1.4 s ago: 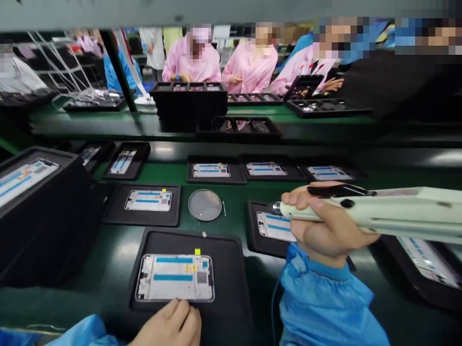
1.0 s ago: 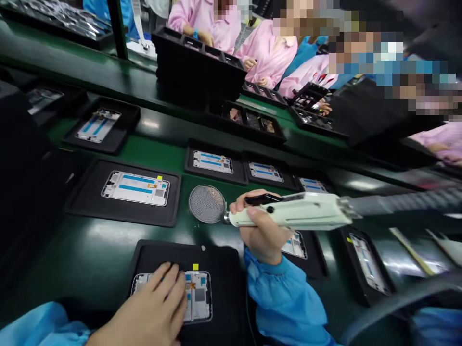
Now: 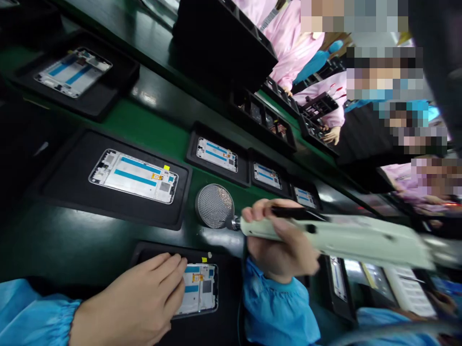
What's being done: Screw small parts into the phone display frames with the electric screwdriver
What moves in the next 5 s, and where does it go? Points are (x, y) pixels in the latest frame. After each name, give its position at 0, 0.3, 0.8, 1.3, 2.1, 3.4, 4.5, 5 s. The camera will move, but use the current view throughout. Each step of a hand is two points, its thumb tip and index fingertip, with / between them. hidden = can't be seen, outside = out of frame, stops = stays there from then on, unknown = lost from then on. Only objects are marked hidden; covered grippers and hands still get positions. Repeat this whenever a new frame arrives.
pale green electric screwdriver: (336, 238) (398, 311) (293, 303) (269, 295) (282, 302) hidden outside outside
phone display frame with blue strips: (180, 288) (180, 288) (181, 285) (181, 286) (181, 287) (183, 325) (153, 270) (118, 82)
black foam tray: (188, 293) (188, 293) (188, 293) (188, 293) (188, 293) (188, 293) (169, 283) (128, 84)
left hand: (180, 323)/(187, 282) (177, 314)/(184, 283) (177, 312)/(184, 281) (178, 313)/(185, 285) (184, 304)/(181, 279) outside/(216, 345) (161, 249)/(167, 243) (124, 68)/(115, 48)
right hand: (273, 219)/(276, 206) (356, 272)/(359, 256) (240, 281)/(239, 262) (223, 271)/(221, 258) (235, 275)/(236, 263) outside outside unknown

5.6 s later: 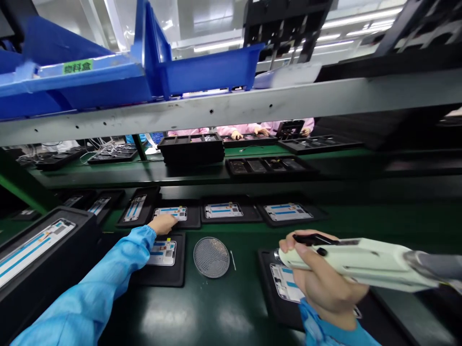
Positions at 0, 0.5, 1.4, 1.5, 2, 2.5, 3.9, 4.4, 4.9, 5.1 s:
pale green electric screwdriver: (350, 260) (390, 274) (226, 243) (226, 242) (229, 247) (199, 285) (223, 283) (285, 303) (282, 306) (291, 308)
phone display frame with blue strips: (170, 213) (189, 231) (174, 319) (174, 319) (174, 319) (176, 321) (179, 324) outside outside outside
black foam tray: (176, 214) (196, 230) outside stops
left hand: (178, 228)/(178, 222) (196, 267)/(197, 263) outside outside outside/(201, 339) outside/(204, 342) outside/(202, 345) outside outside outside
right hand: (295, 240)/(301, 236) (316, 246)/(324, 244) (211, 245)/(213, 239) (211, 245)/(213, 240) (216, 250)/(215, 241) (192, 292)/(187, 278) (212, 277)/(212, 269) (269, 257)/(275, 291) (255, 288)/(275, 290) (266, 286)/(282, 287)

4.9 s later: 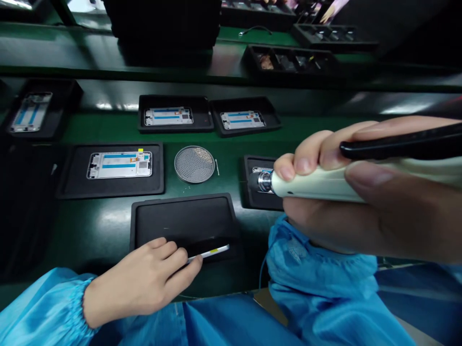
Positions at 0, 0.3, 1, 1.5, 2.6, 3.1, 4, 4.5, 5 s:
pale green electric screwdriver: hidden hidden hidden (407, 140) (441, 113) outside (213, 143) (207, 146) (214, 153)
phone display frame with blue strips: (193, 257) (192, 256) (178, 227) (145, 174) (104, 113) stops
black foam tray: (186, 238) (186, 238) (186, 238) (159, 166) (104, 115) stops
phone display frame with blue strips: (169, 116) (169, 116) (169, 116) (169, 116) (165, 118) (155, 127) (173, 230) stops
black foam tray: (175, 113) (175, 113) (175, 113) (175, 113) (172, 109) (166, 111) (184, 240) stops
left hand: (180, 267)/(200, 257) (180, 269)/(200, 256) (173, 218)/(187, 207) (120, 148)/(119, 138) (170, 134)/(169, 126) (159, 155)/(159, 157) (187, 262)/(184, 231) (181, 252)/(183, 229) (181, 253)/(182, 233)
right hand: (321, 161)/(342, 162) (350, 151)/(386, 147) (353, 161)/(387, 128) (377, 121)/(393, 110) (355, 101)/(361, 100) (377, 99)/(382, 101) (189, 153)/(190, 146) (186, 156)/(186, 151) (196, 165)/(191, 151)

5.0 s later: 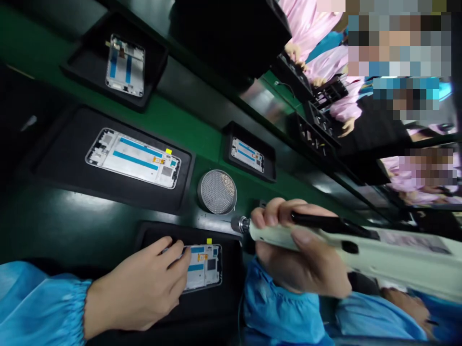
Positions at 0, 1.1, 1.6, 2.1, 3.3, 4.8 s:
pale green electric screwdriver: (365, 255) (273, 280) (275, 282) outside hidden hidden
phone display frame with blue strips: (188, 268) (187, 270) (187, 271) (222, 327) (214, 327) (182, 271)
left hand: (183, 298)/(187, 269) (177, 301)/(189, 272) (188, 294)/(188, 265) outside/(211, 332) outside/(219, 330) (194, 251)/(206, 240)
right hand: (286, 229)/(292, 213) (222, 261)/(223, 250) (217, 262)/(220, 251) (451, 293)/outside outside outside

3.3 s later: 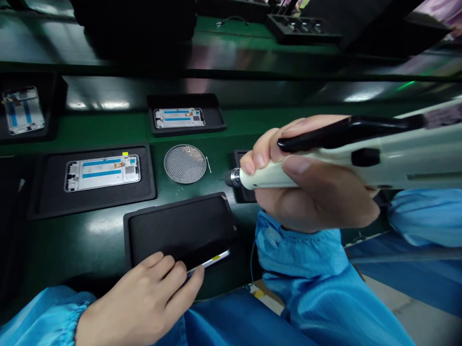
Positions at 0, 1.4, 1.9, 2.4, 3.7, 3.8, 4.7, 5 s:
pale green electric screwdriver: (368, 159) hidden (429, 117) (438, 104) (245, 129) (219, 135) (209, 139) (207, 163)
phone display frame with blue strips: (196, 267) (175, 240) (131, 172) (114, 118) (110, 115) stops
black foam tray: (182, 240) (182, 240) (129, 161) (110, 114) (102, 114) stops
phone display frame with blue strips: (179, 117) (179, 117) (179, 117) (179, 117) (171, 221) (170, 230) stops
black foam tray: (186, 114) (186, 114) (186, 114) (186, 114) (182, 235) (182, 244) stops
left hand: (176, 286)/(201, 268) (172, 222)/(183, 210) (89, 147)/(85, 139) (95, 111)/(86, 102) unknown
right hand: (279, 156)/(299, 139) (294, 151)/(307, 130) unknown

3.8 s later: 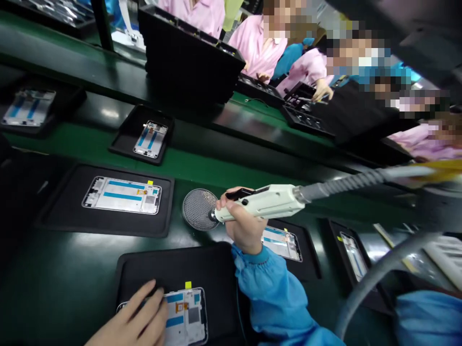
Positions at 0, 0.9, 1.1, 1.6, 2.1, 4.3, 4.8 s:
pale green electric screwdriver: (260, 205) (251, 206) (269, 249) (208, 262) (203, 265) hidden hidden
phone display frame with blue strips: (165, 319) (165, 319) (165, 319) (165, 279) (165, 280) hidden hidden
right hand: (229, 202)/(233, 195) (224, 204)/(226, 195) (233, 240)/(232, 222) (186, 260)/(184, 243) (181, 262)/(181, 252) unknown

